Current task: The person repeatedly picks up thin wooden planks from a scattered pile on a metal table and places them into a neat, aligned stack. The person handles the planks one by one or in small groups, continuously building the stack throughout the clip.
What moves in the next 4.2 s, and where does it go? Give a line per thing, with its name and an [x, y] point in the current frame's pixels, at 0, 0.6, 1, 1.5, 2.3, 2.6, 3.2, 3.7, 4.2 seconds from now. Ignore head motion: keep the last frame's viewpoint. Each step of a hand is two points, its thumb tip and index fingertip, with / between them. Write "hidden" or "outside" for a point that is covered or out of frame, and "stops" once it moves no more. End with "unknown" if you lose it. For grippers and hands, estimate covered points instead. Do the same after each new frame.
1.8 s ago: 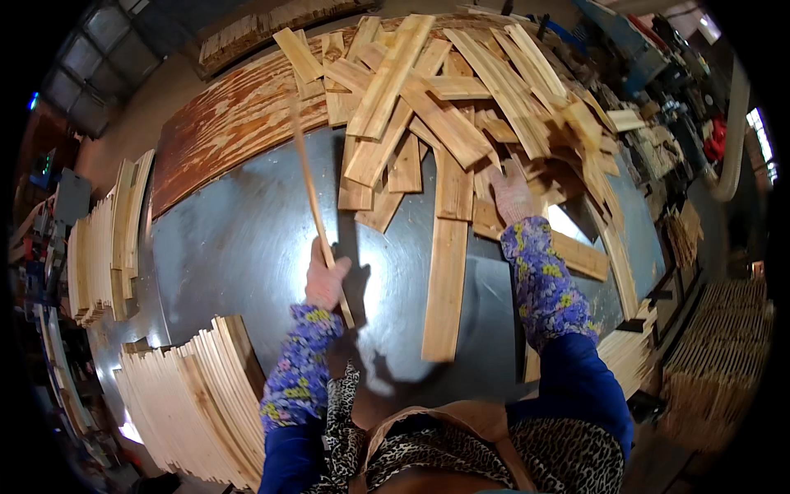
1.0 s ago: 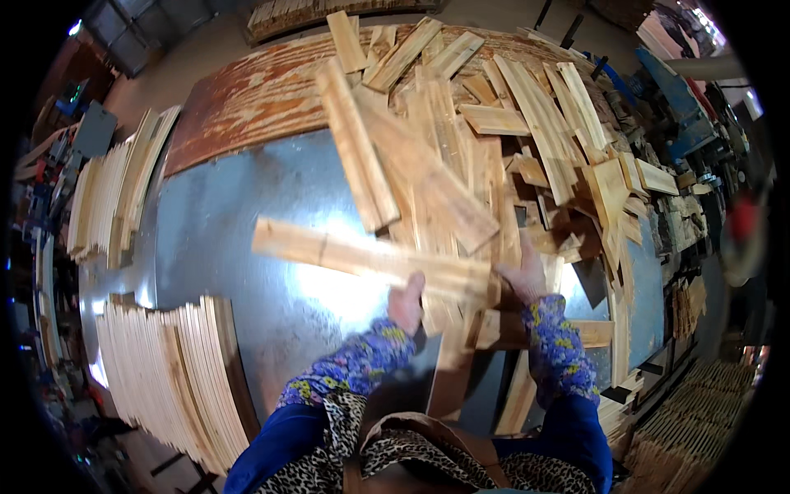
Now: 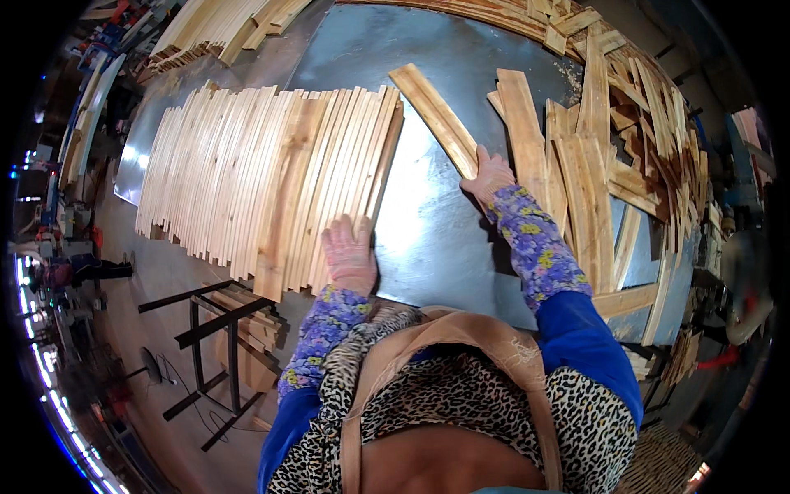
thin wooden plank: [381, 173] [364, 161] hidden hidden hidden hidden hidden hidden hidden
thin wooden plank: [444, 126] [359, 147] [345, 200] [315, 197] [389, 168] [385, 175] hidden hidden hidden
thin wooden plank: [609, 305] [609, 305] [609, 305] [609, 305] [603, 302] [606, 298] [393, 184] [414, 198] [414, 198]
thin wooden plank: hidden hidden hidden [572, 215] [572, 215] [572, 215] [569, 202] [511, 198] [500, 197]
left hand: [364, 245]/[363, 216] [350, 230]/[342, 196] [351, 220]/[354, 189] [300, 228]/[284, 189] [384, 222]/[365, 203] [408, 216]/[398, 183] [376, 232]/[361, 204] [512, 216]/[495, 208] [485, 219]/[464, 198]
right hand: [464, 184]/[483, 149] [369, 248]/[384, 221] [351, 201]/[344, 189] [477, 202]/[497, 174] [613, 288]/[624, 301] [620, 300]/[623, 286] [562, 271]/[586, 246] [520, 247]/[531, 228] [505, 260]/[514, 237]

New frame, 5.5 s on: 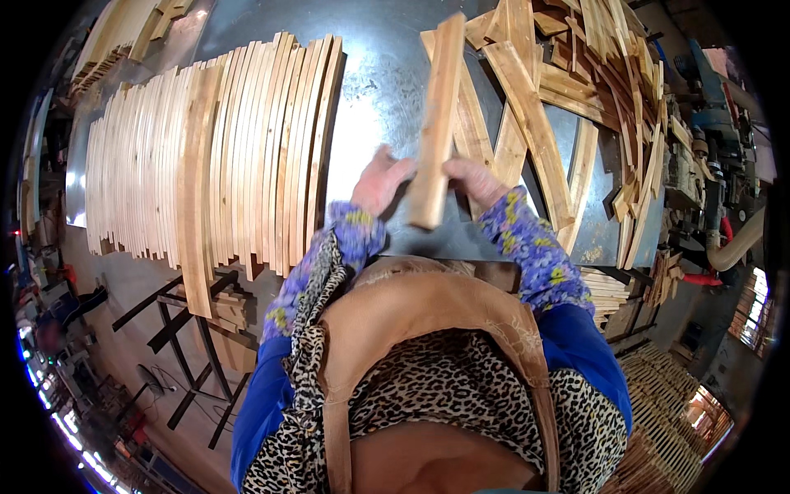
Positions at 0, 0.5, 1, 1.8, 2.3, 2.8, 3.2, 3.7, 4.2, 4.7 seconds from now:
thin wooden plank: [438, 121] [326, 151] hidden hidden hidden hidden hidden hidden hidden hidden
thin wooden plank: [470, 121] [446, 123] [350, 137] [343, 135] hidden hidden hidden hidden hidden hidden
thin wooden plank: [535, 130] [535, 130] [535, 130] [393, 120] [361, 132] hidden hidden hidden hidden hidden
thin wooden plank: [520, 35] [520, 35] [520, 35] [551, 48] [488, 84] [376, 117] [372, 110] hidden hidden hidden
thin wooden plank: [515, 123] [515, 123] [515, 123] [515, 123] [515, 123] [500, 129] [424, 92] [372, 109] [378, 128] hidden
pair of wooden planks: hidden hidden hidden hidden [517, 10] [517, 10] [517, 10] [518, 17] [461, 131] [394, 129]
left hand: [403, 166]/[387, 159] [323, 218]/[303, 192] [335, 208]/[318, 194] [385, 205]/[358, 188] [448, 132]/[436, 128] [378, 193]/[360, 166] [422, 175]/[406, 160] [365, 197]/[344, 165] [441, 169]/[438, 170] [401, 216]/[394, 196]
right hand: [444, 157]/[438, 147] [458, 150]/[454, 129] [407, 192]/[406, 161] [514, 96]/[534, 83] [497, 126]/[495, 118] [507, 144]/[502, 124] [485, 47]/[506, 39] [490, 54]/[517, 41] [474, 175]/[464, 164] [409, 227]/[410, 205]

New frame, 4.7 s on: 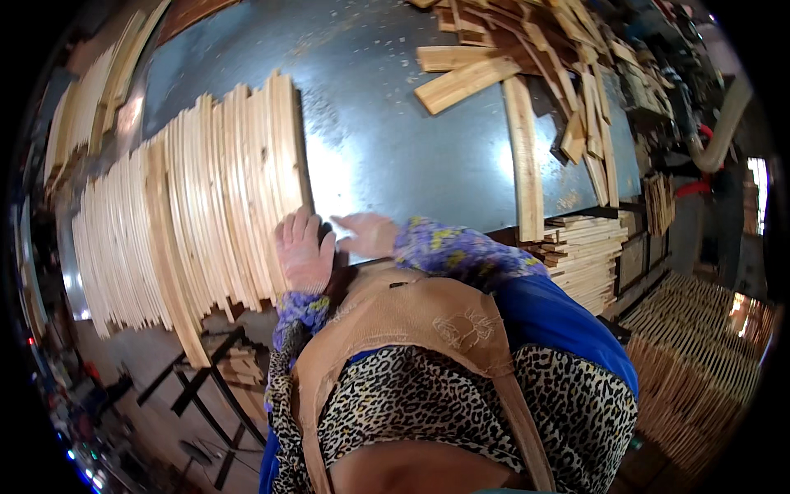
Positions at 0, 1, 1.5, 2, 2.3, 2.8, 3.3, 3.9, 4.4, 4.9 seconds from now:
thin wooden plank: [526, 157] [328, 112] [305, 186] hidden hidden hidden hidden hidden hidden hidden
thin wooden plank: hidden hidden [399, 9] [163, 235] [168, 286] [168, 286] [168, 286] hidden hidden hidden
thin wooden plank: hidden hidden hidden hidden hidden hidden [170, 244] [146, 251] [147, 206] [183, 190]
left hand: [329, 234]/[317, 218] [347, 177]/[324, 176] [407, 111]/[378, 96] [166, 279]/[161, 264] [190, 277]/[177, 276] [278, 297]/[275, 305] [215, 314]/[204, 324] [178, 354]/[188, 354] [158, 274]/[155, 278] [518, 58]/[526, 26]
right hand: [351, 241]/[350, 221] [455, 94]/[442, 69] outside [331, 130]/[335, 128] [292, 128]/[295, 107] [255, 168]/[246, 152] [228, 165]/[238, 196] [157, 225]/[165, 227] [504, 79]/[463, 71] [490, 78]/[481, 75]

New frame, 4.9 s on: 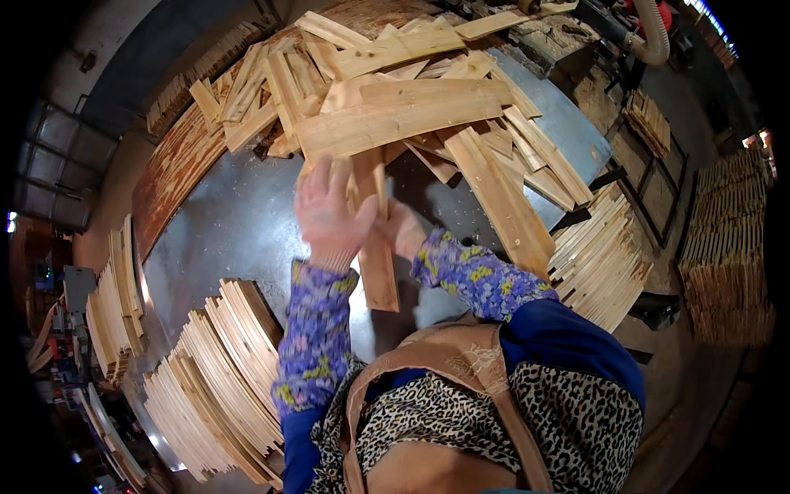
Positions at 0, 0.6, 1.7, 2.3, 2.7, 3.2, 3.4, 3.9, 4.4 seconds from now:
thin wooden plank: [373, 222] [315, 256] [275, 327] [275, 327] hidden hidden hidden hidden hidden
thin wooden plank: hidden hidden [379, 170] [327, 230] [272, 306] [273, 316] hidden hidden hidden
thin wooden plank: hidden hidden hidden [481, 211] [477, 219] [292, 285] [281, 318] [276, 309] hidden
thin wooden plank: [500, 198] [500, 198] [500, 198] [522, 246] [516, 256] [516, 256] [508, 224] [421, 305] [249, 343]
knotty wooden plank: hidden hidden hidden [401, 235] [401, 235] [401, 235] [401, 235] [401, 235] [347, 262]
left hand: [360, 200]/[339, 168] [342, 267]/[321, 260] [349, 276]/[323, 263] [358, 320]/[338, 310] [298, 360]/[279, 360] [329, 326]/[310, 322] [305, 363]/[279, 351] [309, 353]/[282, 344] [324, 318]/[311, 319]
right hand: [369, 212]/[363, 210] [351, 289]/[338, 285] [375, 277]/[378, 287] [512, 259]/[512, 251] [483, 209]/[487, 205] [477, 255]/[495, 223] [513, 235]/[531, 200] [503, 317]/[487, 284] [296, 213]/[304, 223]

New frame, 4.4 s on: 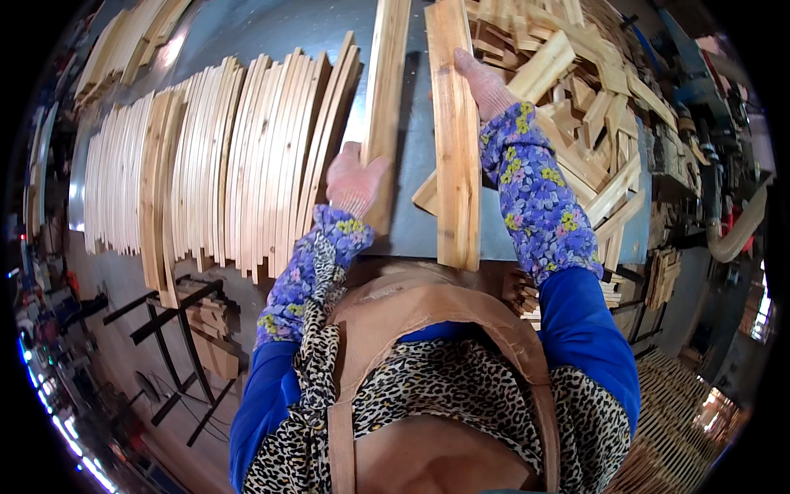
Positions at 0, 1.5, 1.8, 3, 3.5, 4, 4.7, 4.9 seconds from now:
thin wooden plank: hidden [547, 138] [542, 139] [388, 96] [384, 66] hidden hidden hidden
long wooden plank: [489, 116] [489, 116] [489, 116] [533, 87] [489, 184] [547, 155] [579, 167] [570, 155]
short wooden plank: hidden hidden hidden hidden [655, 202] [651, 172] [625, 167] [596, 153]
left hand: [384, 163]/[364, 154] [496, 111]/[517, 87] [468, 132]/[499, 100] [388, 175]/[378, 141] [424, 164]/[417, 140] [493, 182]/[471, 172] [532, 198]/[519, 173] [510, 192]/[504, 172]
right hand: [453, 57]/[440, 72] [541, 236]/[565, 260] [546, 241]/[565, 252] [484, 127]/[487, 122] [525, 214]/[530, 201] [645, 223]/[652, 209] [612, 175]/[608, 165] [634, 159]/[639, 155]

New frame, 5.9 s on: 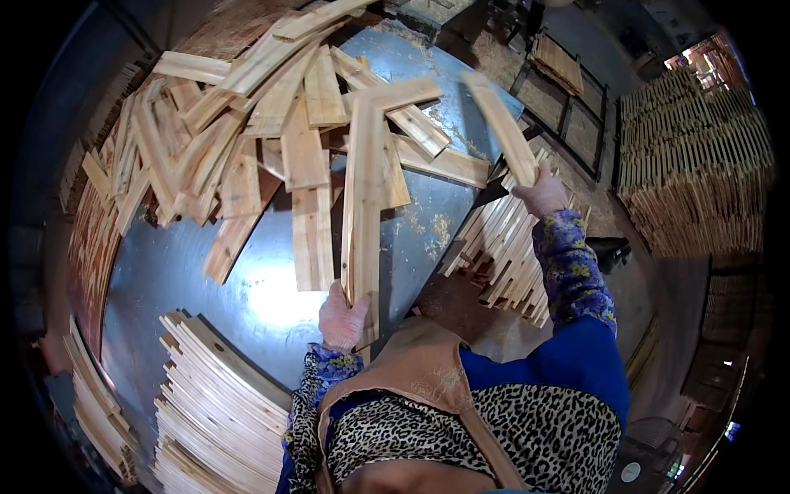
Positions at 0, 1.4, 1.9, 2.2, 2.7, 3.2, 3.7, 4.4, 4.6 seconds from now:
long wooden plank: [365, 222] outside outside hidden hidden hidden hidden hidden hidden
bundle of aligned wooden planks: hidden [270, 428] [271, 435] [264, 457] [237, 466] [245, 492] [300, 485] [299, 476] [302, 479]
left hand: [366, 298]/[349, 284] outside [324, 492]/[330, 484] [256, 493]/[253, 485] outside outside outside [343, 489]/[309, 489] [351, 477]/[314, 478]
right hand: [515, 189]/[534, 173] [316, 432]/[307, 402] [253, 368]/[260, 368] [222, 406]/[231, 400] [182, 391]/[191, 380] [202, 401]/[200, 371] [319, 443]/[311, 421] [329, 436]/[323, 423] [328, 443]/[319, 427]

